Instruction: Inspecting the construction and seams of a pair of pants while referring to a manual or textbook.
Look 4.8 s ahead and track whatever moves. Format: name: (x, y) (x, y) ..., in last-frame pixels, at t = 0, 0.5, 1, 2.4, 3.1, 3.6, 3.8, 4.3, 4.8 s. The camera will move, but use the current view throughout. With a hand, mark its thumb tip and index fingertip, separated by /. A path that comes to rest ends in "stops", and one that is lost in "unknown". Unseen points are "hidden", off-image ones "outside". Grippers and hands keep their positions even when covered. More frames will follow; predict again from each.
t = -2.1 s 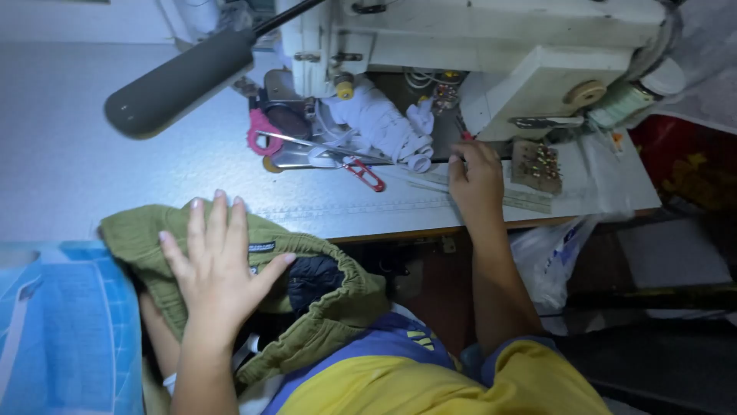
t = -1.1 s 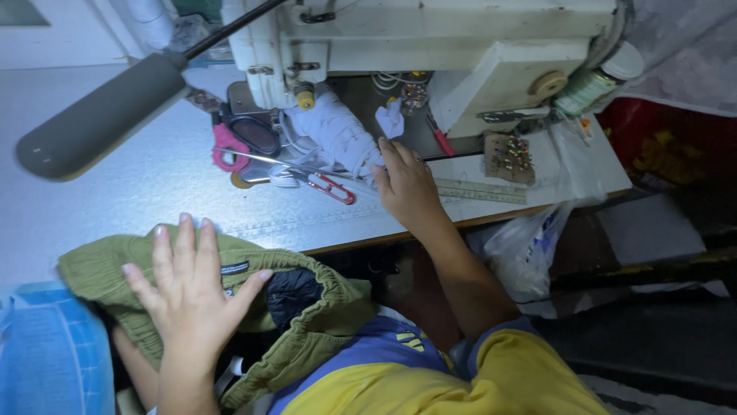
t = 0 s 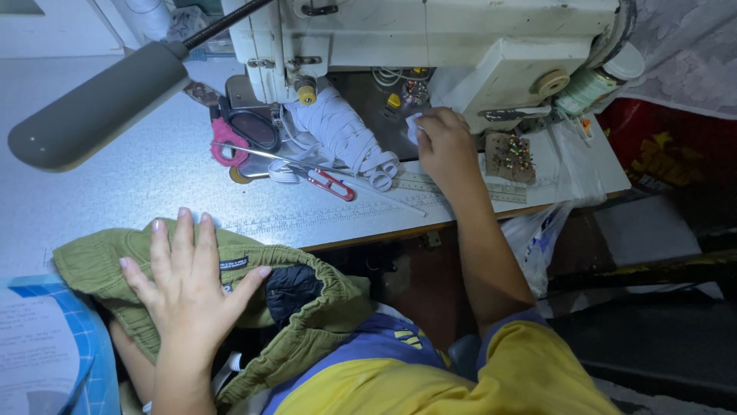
olive green shorts: (240, 300) (240, 300) (234, 298) (189, 305) (196, 292) (189, 290) (192, 291) (196, 292) (199, 293)
razor blade: hidden (398, 144) (398, 144) (263, 268) (221, 264) (221, 269) stops
narrow black clothing label: (234, 264) (234, 264) (234, 264) hidden (212, 273) stops
left hand: (264, 274)/(205, 217) (265, 278)/(208, 220) (255, 280)/(222, 225) (235, 287)/(226, 293) (212, 278)/(208, 278) (209, 281)/(210, 285) stops
right hand: (422, 132)/(416, 121) (411, 160)/(410, 145) (425, 155)/(427, 148) (263, 277)/(251, 277) (226, 264)/(239, 271) (229, 270)/(248, 279) (231, 275)/(252, 280) stops

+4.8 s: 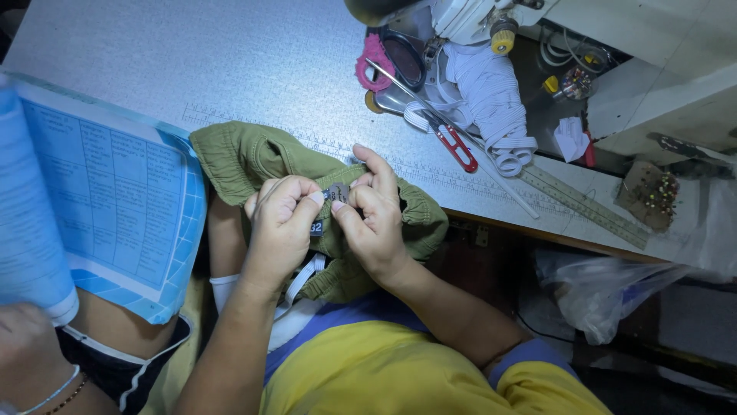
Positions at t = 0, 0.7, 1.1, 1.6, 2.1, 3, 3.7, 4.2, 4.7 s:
razor blade: (339, 194) (362, 192) (359, 185) (341, 190) (338, 194) (344, 196) (362, 192) (313, 210) (318, 208)
narrow black clothing label: (325, 196) hidden hidden hidden hidden hidden (291, 235) (302, 219) (301, 216)
left hand: (321, 196)/(321, 202) (318, 188)/(319, 194) (328, 192)/(326, 194) (320, 190)/(320, 188) (322, 191)/(319, 199) (319, 194)/(320, 200) (276, 238)/(289, 254) (298, 219)/(303, 219) (293, 216)/(309, 226)
right hand: (338, 202)/(357, 220) (362, 199)/(374, 217) (357, 194)/(367, 214) (342, 197)/(356, 213) (340, 199)/(355, 216) (342, 205)/(358, 222) (358, 201)/(367, 220) (312, 217)/(319, 231) (322, 210)/(333, 220)

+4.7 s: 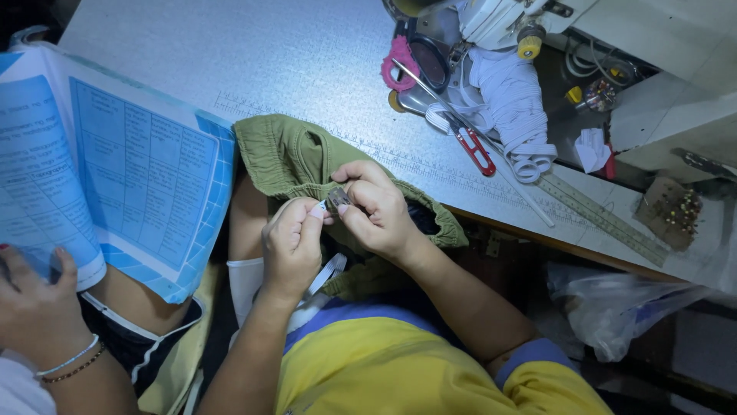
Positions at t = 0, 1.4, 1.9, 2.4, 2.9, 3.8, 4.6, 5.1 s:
razor blade: (337, 199) (341, 194) (373, 182) (341, 195) (334, 198) (332, 199) stops
left hand: (314, 205)/(327, 216) (315, 205)/(320, 212) (330, 197)/(316, 204) (314, 201)/(316, 206) stops
right hand: (342, 201)/(351, 213) (343, 201)/(356, 210) (374, 190)/(365, 202) (340, 200)/(353, 211) (336, 201)/(352, 212) (334, 205)/(350, 211) (333, 203)/(346, 209) (330, 204)/(343, 210)

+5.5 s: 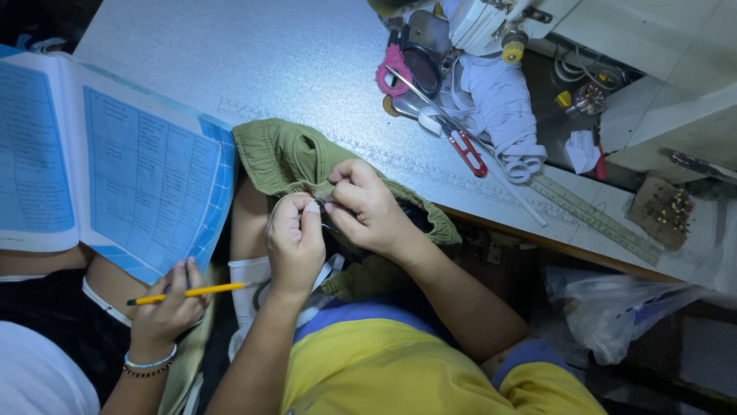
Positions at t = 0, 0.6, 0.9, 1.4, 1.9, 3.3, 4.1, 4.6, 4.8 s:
olive green shorts: (334, 203) (334, 203) (335, 203) (334, 204) (347, 217) stops
razor blade: (324, 202) (327, 199) (326, 202) (326, 205) (378, 204) hidden (443, 153) stops
narrow black clothing label: (318, 204) (319, 206) (319, 205) (316, 209) (318, 189) (408, 141) hidden hidden hidden
red-handled seam tool: (600, 161) (600, 161) (600, 161) (600, 161) (600, 161) (600, 161) (604, 148) (607, 139) (610, 140)
left hand: (307, 203)/(312, 207) (309, 205)/(315, 208) (308, 206)/(314, 209) (304, 208)/(314, 211) (311, 188)/(318, 185) (310, 168)/(309, 152) (259, 234)/(259, 229) (268, 248)/(268, 244) (272, 249)/(272, 244)
right hand: (326, 203)/(337, 208) (331, 199)/(342, 205) (328, 205)/(340, 208) (326, 203)/(338, 209) (374, 217)/(385, 225) (440, 155)/(445, 139) (607, 129)/(604, 135) (593, 155)/(594, 166) (599, 158)/(594, 165)

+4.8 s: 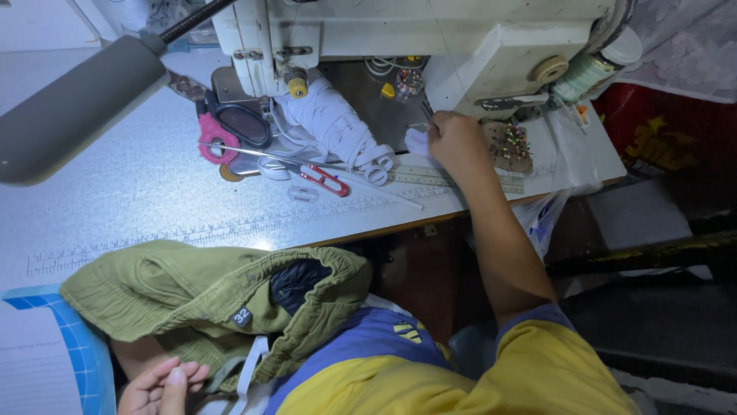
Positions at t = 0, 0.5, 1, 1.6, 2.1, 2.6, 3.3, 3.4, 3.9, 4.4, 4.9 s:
olive green shorts: (226, 307) (226, 307) (226, 307) (213, 300) (189, 300) (192, 286) (188, 280) (188, 281) (181, 285) (179, 286) (184, 290)
red-handled seam tool: (430, 114) hidden hidden (416, 137) stops
left hand: (180, 368)/(179, 362) (182, 369)/(180, 362) (159, 377)/(191, 362) (151, 309)/(199, 318) (175, 281)/(203, 286) (95, 255)/(89, 260) (204, 283)/(192, 282) (198, 280)/(184, 278) (172, 280)/(169, 282) (210, 285)/(181, 276) (136, 317)/(153, 306)
right hand: (435, 129)/(436, 136) (421, 92)/(416, 91) (427, 112)/(421, 112) (277, 269)/(268, 245) (260, 335)/(254, 336) (219, 294)/(215, 296) (214, 291)/(210, 275) (214, 295)/(215, 284) (224, 295)/(226, 290) (230, 309)/(237, 304) (235, 311)/(224, 288)

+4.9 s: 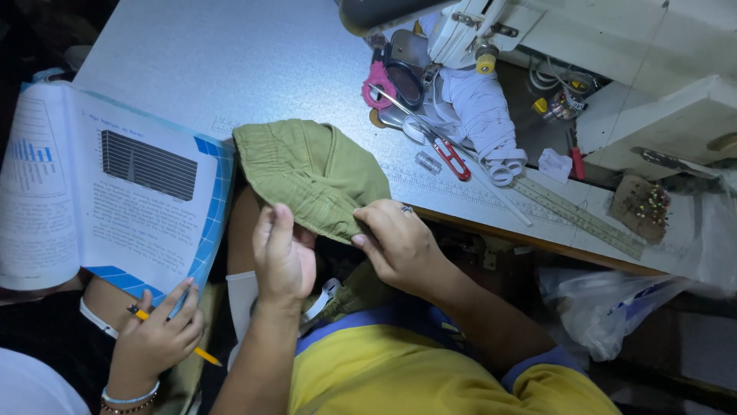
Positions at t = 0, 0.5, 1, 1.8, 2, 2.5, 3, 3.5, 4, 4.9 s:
olive green shorts: (324, 198) (327, 198) (327, 197) (326, 197) (325, 197) (335, 205) (331, 204) (340, 207) (334, 209) (332, 202)
left hand: (280, 202)/(292, 201) (321, 208)/(323, 206) (328, 204)/(326, 204) (347, 205)/(348, 208) (337, 212)/(337, 221) (328, 208)/(336, 208) (334, 212)/(339, 214) (312, 217)/(326, 216) (348, 240)/(335, 224) (324, 213)/(315, 207)
right hand: (353, 234)/(353, 212) (342, 219)/(343, 195) (339, 207)/(338, 205) (352, 201)/(352, 201) (358, 200)/(356, 210) (382, 186)/(371, 195) (359, 214)/(353, 204) (467, 206)/(482, 222) (386, 236)/(384, 233) (412, 235)/(409, 231)

